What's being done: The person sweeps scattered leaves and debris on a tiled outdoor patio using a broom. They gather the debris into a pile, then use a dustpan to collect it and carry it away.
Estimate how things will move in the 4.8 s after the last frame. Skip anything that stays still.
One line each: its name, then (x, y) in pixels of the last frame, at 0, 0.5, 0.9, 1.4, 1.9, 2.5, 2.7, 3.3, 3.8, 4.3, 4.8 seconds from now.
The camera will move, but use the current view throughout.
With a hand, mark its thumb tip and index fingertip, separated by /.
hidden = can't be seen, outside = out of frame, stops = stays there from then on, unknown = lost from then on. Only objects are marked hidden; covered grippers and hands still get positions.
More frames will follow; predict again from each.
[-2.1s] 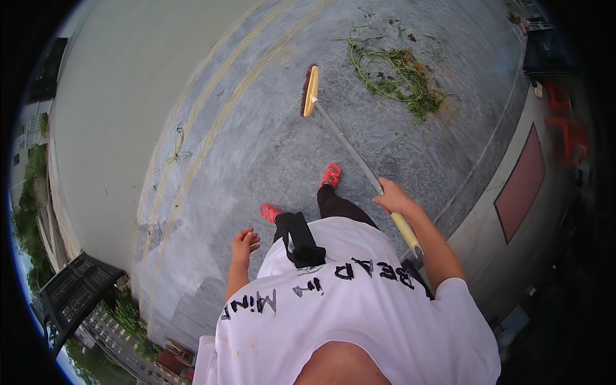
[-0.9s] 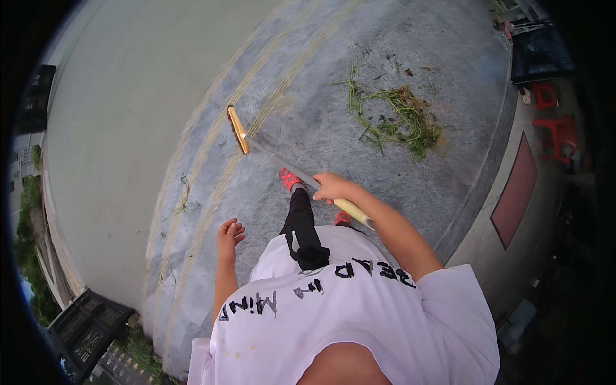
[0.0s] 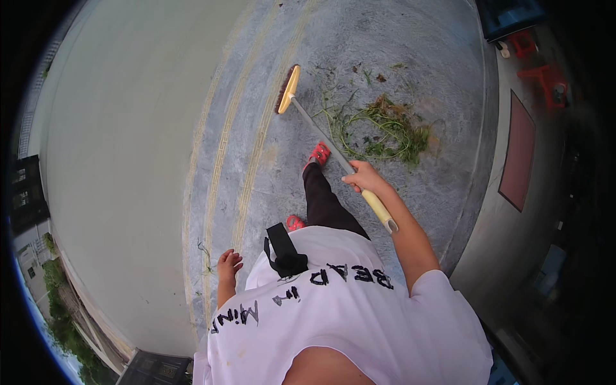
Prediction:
yellow broom with grey handle: (325, 141) (374, 93) (413, 134) (383, 21) (403, 39) outside outside (437, 17) outside outside (452, 5)
pile of green weeds and leaves: (387, 130) (387, 130) (399, 150) stops
left hand: (233, 254)/(235, 251) (242, 167)/(244, 167) (241, 142)/(241, 144) (259, 38)/(261, 42) (259, 4)/(258, 8) outside outside outside outside outside outside
right hand: (343, 179)/(345, 172) (379, 118)/(383, 120) (417, 171)/(417, 171) (383, 39)/(385, 43) (398, 50)/(400, 54) (416, 5)/(417, 9) (414, 1)/(415, 4) (421, 6)/(425, 9) outside outside outside

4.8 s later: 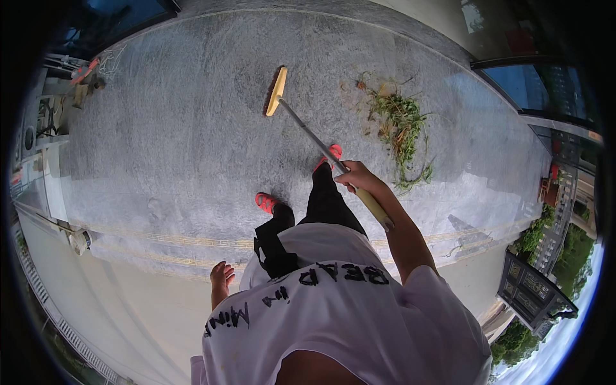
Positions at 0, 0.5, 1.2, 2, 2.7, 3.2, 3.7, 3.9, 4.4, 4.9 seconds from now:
yellow broom with grey handle: (315, 139) (399, 119) (438, 143) (427, 107) (431, 55) (454, 116) (423, 42) (394, 4) (412, 53) (450, 31)
pile of green weeds and leaves: (400, 123) (400, 123) (451, 114) (439, 98) (469, 93) (471, 96) (416, 149) stops
left hand: (223, 264)/(225, 262) (283, 189)/(281, 186) (270, 139)/(268, 140) (254, 56)/(252, 61) (312, 26)/(308, 31) (364, 13)/(360, 18) outside outside outside outside
right hand: (337, 180)/(343, 177) (409, 147)/(411, 147) (441, 179)/(437, 175) (423, 119)/(423, 124) (432, 72)/(428, 74) (456, 126)/(452, 130) (420, 44)/(420, 56) (394, 13)/(393, 20) (402, 55)/(404, 61) (438, 29)/(437, 37)

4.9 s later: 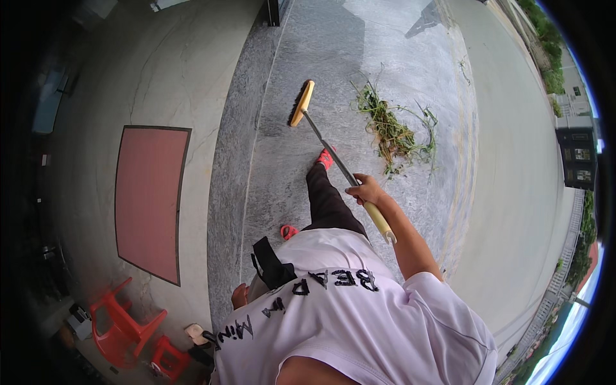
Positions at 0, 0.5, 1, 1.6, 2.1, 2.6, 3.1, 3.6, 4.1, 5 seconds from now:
yellow broom with grey handle: (330, 151) (351, 101) (404, 78) (395, 10) (408, 13) (400, 9) outside outside outside hidden
left hand: (244, 284)/(244, 282) (238, 190)/(240, 189) (250, 122)/(251, 124) (271, 3)/(272, 6) (286, 6)/(286, 9) outside (272, 56)/(273, 59) (217, 63)/(219, 67) (193, 69)/(196, 70) (110, 86)/(111, 85)
right hand: (348, 191)/(349, 182) (363, 129)/(364, 127) (408, 102)/(408, 105) (390, 17)/(391, 22) (403, 14)/(404, 16) (396, 9)/(397, 9) outside outside (173, 3)/(174, 2) (100, 54)/(101, 53)

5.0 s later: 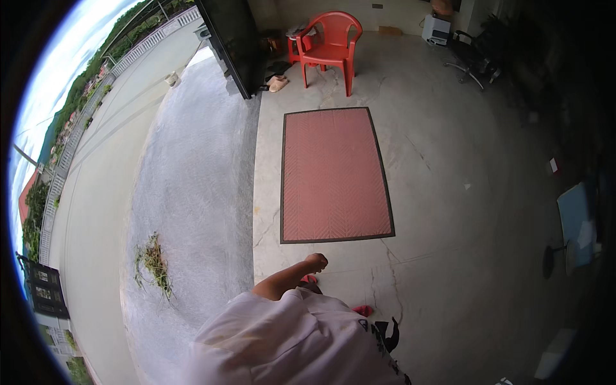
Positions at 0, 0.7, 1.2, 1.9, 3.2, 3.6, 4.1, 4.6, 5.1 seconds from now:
yellow broom with grey handle: hidden (425, 259) (299, 159) (224, 114) (181, 78) (180, 67) (190, 60) (195, 53) (194, 51)
left hand: (321, 268)/(321, 269) (268, 275)/(270, 274) (234, 228)/(237, 229) (223, 195)/(225, 197) (160, 141)/(161, 144) (148, 105)/(149, 107) (158, 89)/(159, 91) (164, 84)/(164, 86) (177, 55)/(178, 56)
right hand: (386, 321)/(385, 321) (396, 251)/(395, 250) (312, 160)/(308, 165) (239, 109)/(239, 110) (183, 78)/(184, 79) (180, 70)/(180, 69) (189, 62)/(190, 61) (194, 54)/(193, 55) (193, 52)/(191, 52)

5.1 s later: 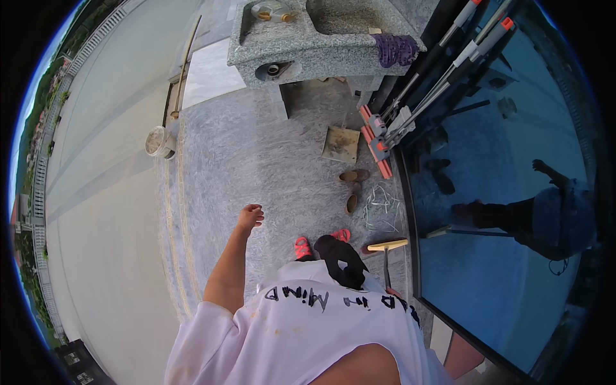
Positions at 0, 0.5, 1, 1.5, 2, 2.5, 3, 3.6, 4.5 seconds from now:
yellow broom with grey handle: (387, 274) (385, 264) (338, 269) (281, 269) (230, 307) (207, 330) (219, 363) outside outside
long-handled metal dustpan: (342, 143) (342, 143) (346, 145) (345, 150) (332, 202) (334, 299) (341, 347) outside outside
left hand: (261, 208)/(262, 207) (324, 135)/(325, 133) (349, 115)/(360, 109) (362, 130)/(361, 129) (394, 197)/(387, 194) (372, 350)/(370, 348) outside outside outside
right hand: (389, 283)/(387, 289) (377, 280)/(376, 280) (317, 264)/(311, 266) (263, 257)/(256, 255) (223, 293)/(217, 292) (204, 322)/(199, 321) (218, 362)/(215, 362) outside outside

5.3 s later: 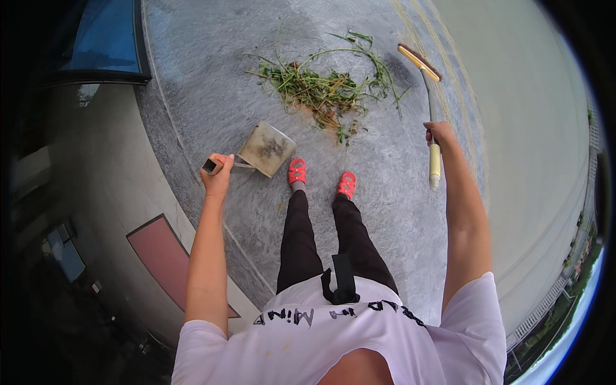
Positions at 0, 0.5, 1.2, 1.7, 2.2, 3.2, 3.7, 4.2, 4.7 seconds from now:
yellow broom with grey handle: (431, 108) (371, 131) (308, 173) (377, 176) (328, 178) (324, 160) (333, 179) (374, 205) (318, 192)
long-handled metal dustpan: (266, 150) (259, 107) (258, 119) (252, 123) (254, 129) (250, 131) (248, 140) (252, 147) (255, 148)
pile of green weeds and leaves: (320, 91) (310, 88) (277, 116) (266, 115) (260, 118) (257, 120) (260, 134) (265, 140) (251, 139)
left hand: (232, 154)/(227, 163) (252, 108)/(246, 113) (256, 111)/(250, 116) (232, 135)/(226, 137) (246, 134)/(240, 133) (229, 134)/(240, 138) (216, 166)/(219, 168) (225, 164)/(230, 166) (231, 166)/(226, 172)
right hand: (425, 124)/(428, 131) (383, 167)/(387, 162) (333, 219)/(337, 203) (388, 250)/(397, 238) (342, 227)/(347, 221) (337, 206)/(345, 191) (358, 252)/(363, 235) (371, 249)/(376, 244) (336, 241)/(343, 228)

